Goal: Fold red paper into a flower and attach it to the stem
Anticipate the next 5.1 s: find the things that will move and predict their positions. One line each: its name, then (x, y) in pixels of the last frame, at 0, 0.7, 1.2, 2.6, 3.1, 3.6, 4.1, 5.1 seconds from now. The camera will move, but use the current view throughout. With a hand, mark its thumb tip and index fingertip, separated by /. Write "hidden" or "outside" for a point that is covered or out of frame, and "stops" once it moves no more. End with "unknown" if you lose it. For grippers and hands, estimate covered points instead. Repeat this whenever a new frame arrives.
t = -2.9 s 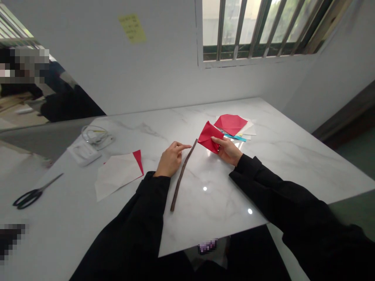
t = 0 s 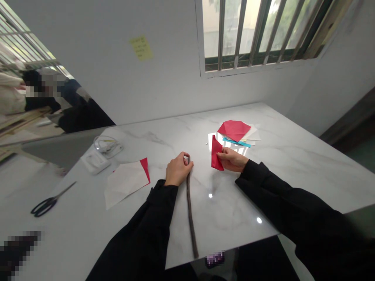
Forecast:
folded red paper flower: (216, 154) (223, 154) (221, 151) (246, 129) (254, 120) (226, 136) (220, 146) (221, 158)
brown wooden stick: (189, 207) (188, 203) (185, 200) (178, 156) (198, 165) (201, 184) (196, 190) (193, 195)
left hand: (190, 162)/(190, 159) (206, 158)/(205, 150) (180, 154)/(184, 145) (178, 141)/(177, 140) (207, 167)/(209, 168) (191, 156)/(184, 149) (189, 157)/(188, 150) (215, 167)/(216, 152)
right hand: (217, 156)/(211, 154) (222, 157)/(219, 156) (221, 154)/(219, 151) (239, 128)/(239, 131) (250, 120)/(247, 121) (223, 136)/(224, 138) (221, 147)/(218, 147) (219, 156)/(220, 156)

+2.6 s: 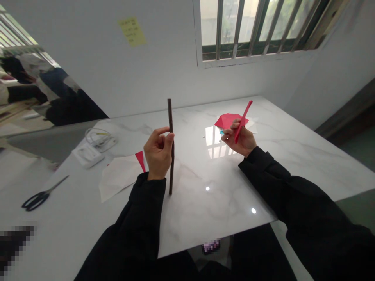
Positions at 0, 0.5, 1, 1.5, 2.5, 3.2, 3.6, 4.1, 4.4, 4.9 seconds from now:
folded red paper flower: (243, 122) (251, 113) (223, 129) (217, 139) (217, 150) (216, 153) (216, 152) (215, 151) stops
brown wooden stick: (172, 147) (194, 157) (197, 176) (192, 182) (188, 186) (188, 190) stops
left hand: (174, 133)/(173, 132) (203, 159)/(205, 161) (187, 149)/(180, 142) (186, 150)/(184, 144) (211, 159)/(212, 144) (212, 164)/(213, 145) (212, 162)/(212, 145) stops
right hand: (236, 120)/(236, 124) (247, 113)/(244, 113) (220, 129)/(221, 131) (217, 140)/(214, 140) (215, 149)/(216, 149) (215, 151)/(216, 150) (214, 150)/(214, 148) (214, 150)/(214, 148) stops

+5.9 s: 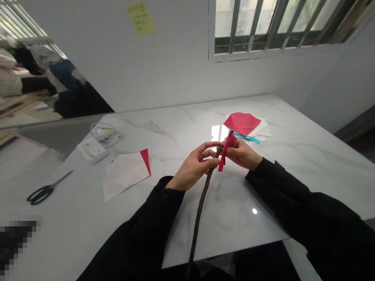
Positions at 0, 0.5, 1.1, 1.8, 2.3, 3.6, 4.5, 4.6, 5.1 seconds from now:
folded red paper flower: (226, 150) (222, 145) (219, 146) (216, 147) (215, 147) (205, 142) (200, 144) stops
brown wooden stick: (200, 208) (201, 207) (202, 207) (196, 205) (191, 202) (183, 196) (188, 197) stops
left hand: (223, 160)/(223, 144) (218, 151)/(220, 141) (216, 152)/(215, 145) (215, 153)/(214, 147) (213, 151)/(214, 147) (201, 145)/(198, 150) (199, 148)/(197, 147) stops
right hand: (224, 151)/(221, 149) (223, 147)/(219, 143) (221, 148)/(216, 142) (218, 149)/(215, 144) (218, 149)/(214, 145) (216, 149)/(214, 143) (214, 148)/(210, 142) stops

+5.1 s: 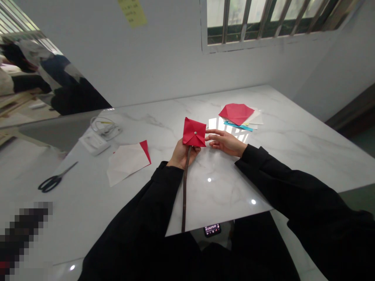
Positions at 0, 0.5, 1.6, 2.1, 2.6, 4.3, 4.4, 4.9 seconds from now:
folded red paper flower: (195, 133) (195, 133) (197, 135) (203, 139) (205, 139) (207, 139) (207, 139) (211, 140)
brown wooden stick: (185, 181) (185, 182) (188, 185) (189, 190) (197, 190) hidden (196, 192) (182, 184)
left hand: (194, 137)/(191, 136) (194, 136)/(192, 136) (195, 138)/(194, 139) (200, 138)/(203, 137) (205, 140)/(207, 138) unknown
right hand: (208, 136)/(205, 133) (207, 137)/(205, 135) (208, 132)/(207, 133) (208, 135)/(206, 133) (207, 140)/(203, 135) (207, 139)/(205, 137) (207, 138)/(206, 137) (212, 140)/(209, 139)

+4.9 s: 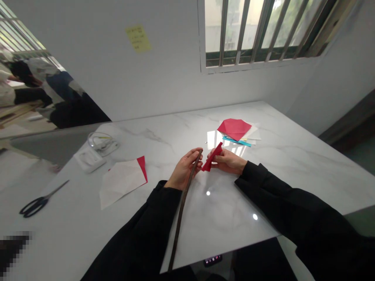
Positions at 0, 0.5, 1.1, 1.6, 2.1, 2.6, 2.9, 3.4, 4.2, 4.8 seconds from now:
brown wooden stick: (182, 206) (186, 207) (187, 211) (188, 211) (192, 217) (194, 215) (197, 215) stops
left hand: (200, 152)/(201, 150) (205, 155)/(207, 154) (208, 160)/(210, 158) (207, 159)/(210, 157) (206, 157)/(208, 154) stops
right hand: (213, 158)/(210, 156) (213, 158)/(212, 158) (211, 162)/(213, 160) (211, 162)/(212, 159) (209, 158)/(207, 153) (209, 157)/(206, 152) stops

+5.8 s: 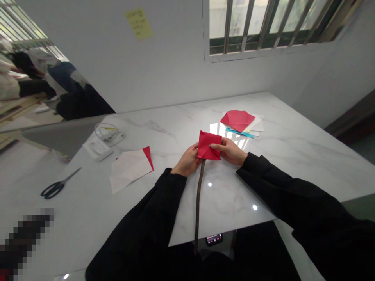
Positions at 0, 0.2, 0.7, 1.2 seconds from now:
right hand: (210, 145)/(208, 142) (210, 146)/(208, 141) (211, 142)/(209, 139) (219, 129)/(212, 138)

